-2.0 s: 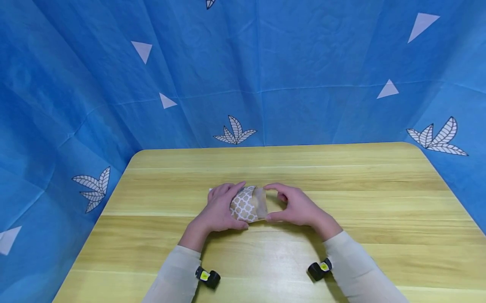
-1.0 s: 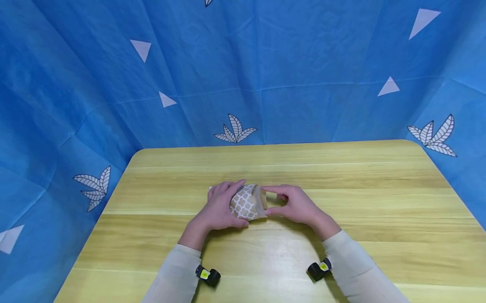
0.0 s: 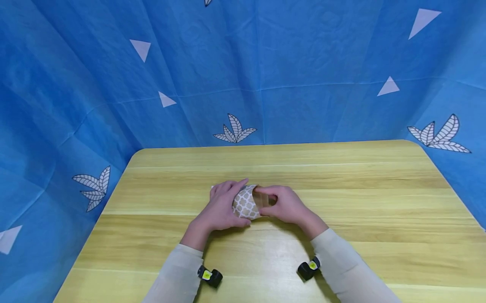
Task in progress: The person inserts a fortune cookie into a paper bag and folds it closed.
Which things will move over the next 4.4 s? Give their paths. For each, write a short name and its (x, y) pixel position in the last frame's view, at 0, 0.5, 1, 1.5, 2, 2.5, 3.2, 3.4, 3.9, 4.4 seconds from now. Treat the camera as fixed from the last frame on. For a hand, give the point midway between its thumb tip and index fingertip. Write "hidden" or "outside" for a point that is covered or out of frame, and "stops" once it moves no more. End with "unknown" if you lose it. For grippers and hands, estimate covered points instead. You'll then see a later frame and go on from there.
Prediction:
patterned paper bag: (241, 203) (243, 204) (242, 213) (245, 216) (249, 217) (256, 214) (260, 213) stops
left hand: (251, 200) (251, 199) (246, 198) (232, 188) (246, 192) (250, 189) (254, 189) stops
right hand: (258, 200) (262, 195) (275, 191) (267, 188) (265, 187) (269, 185) (273, 185) (273, 186) (273, 189) (273, 191)

